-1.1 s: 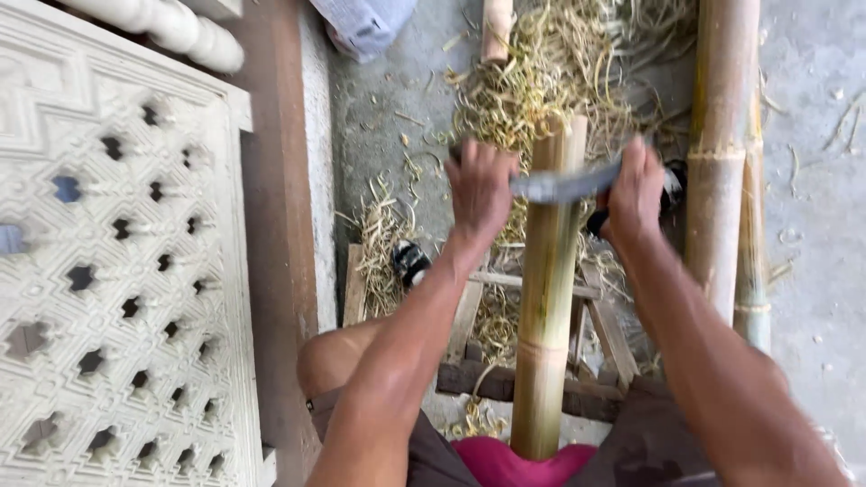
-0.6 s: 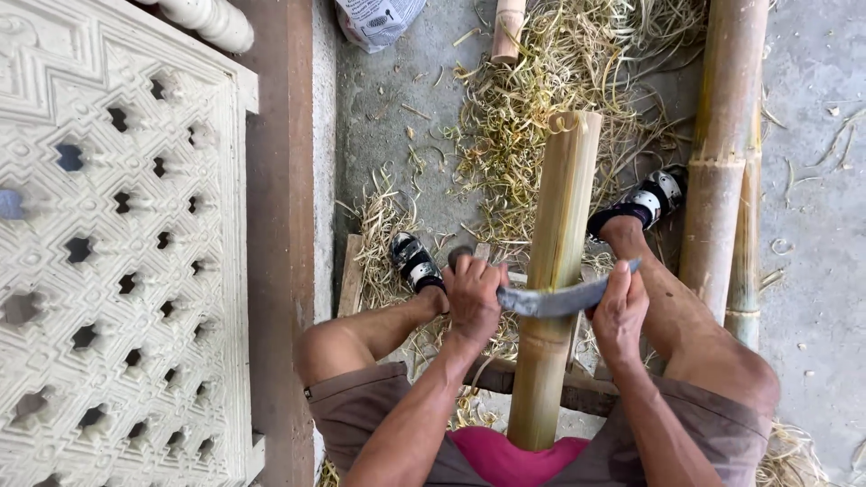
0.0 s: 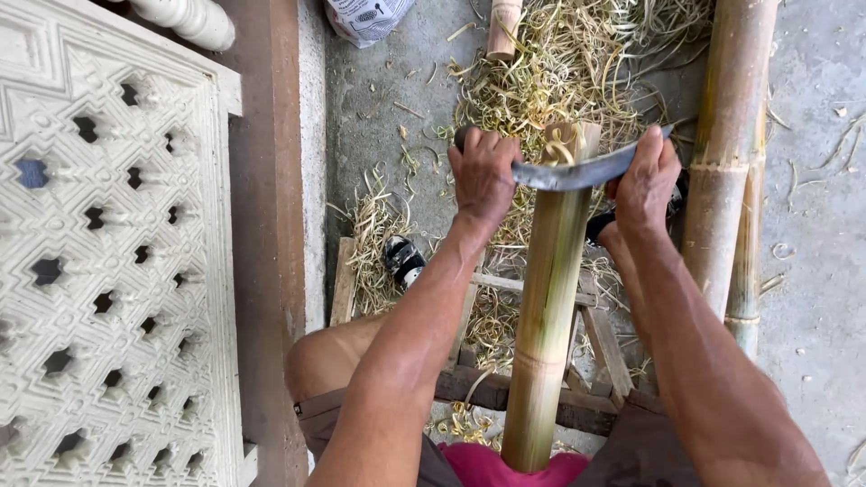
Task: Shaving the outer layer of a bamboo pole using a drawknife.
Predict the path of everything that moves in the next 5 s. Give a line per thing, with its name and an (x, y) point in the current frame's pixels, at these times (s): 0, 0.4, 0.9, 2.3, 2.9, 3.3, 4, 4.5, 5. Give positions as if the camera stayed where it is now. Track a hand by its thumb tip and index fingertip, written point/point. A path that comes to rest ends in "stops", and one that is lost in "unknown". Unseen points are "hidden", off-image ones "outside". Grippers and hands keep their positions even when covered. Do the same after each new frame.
curved metal drawknife: (564, 176) (567, 199) (538, 341) (524, 323) (552, 146) (535, 323) (548, 184) (541, 318) (548, 323)
left hand: (525, 147)/(515, 159) (526, 172)/(517, 183) (495, 305)/(484, 321) (487, 291)/(475, 307) (504, 126)/(499, 134) (499, 291)/(487, 306) (506, 163)/(498, 179) (499, 286)/(491, 297) (510, 285)/(498, 300)
right hand: (661, 127)/(636, 152) (661, 143)/(638, 168) (615, 302)/(595, 319) (598, 284)/(578, 296) (643, 80)/(622, 107) (608, 284)/(592, 292) (631, 129)/(612, 155) (620, 276)/(597, 292) (630, 295)/(606, 311)

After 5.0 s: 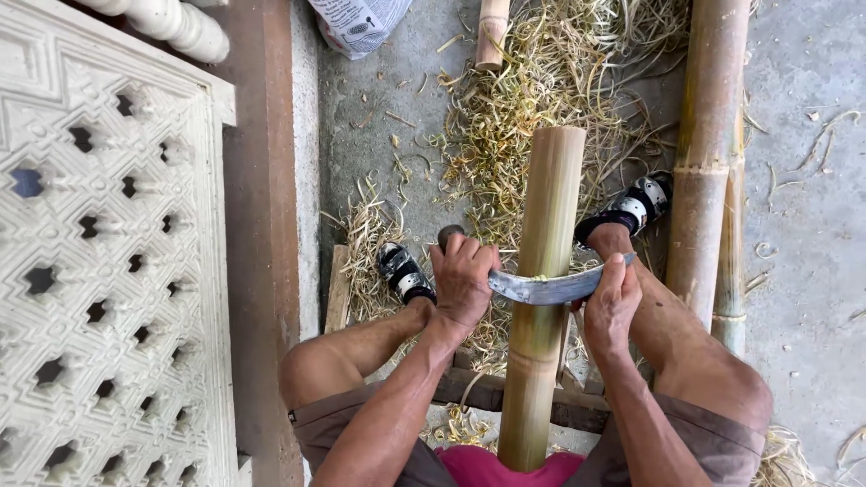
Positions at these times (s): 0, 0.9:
curved metal drawknife: (541, 289) (557, 170)
left hand: (503, 254)/(492, 270) (516, 133)/(509, 149)
right hand: (620, 258)/(597, 277) (643, 123)/(622, 147)

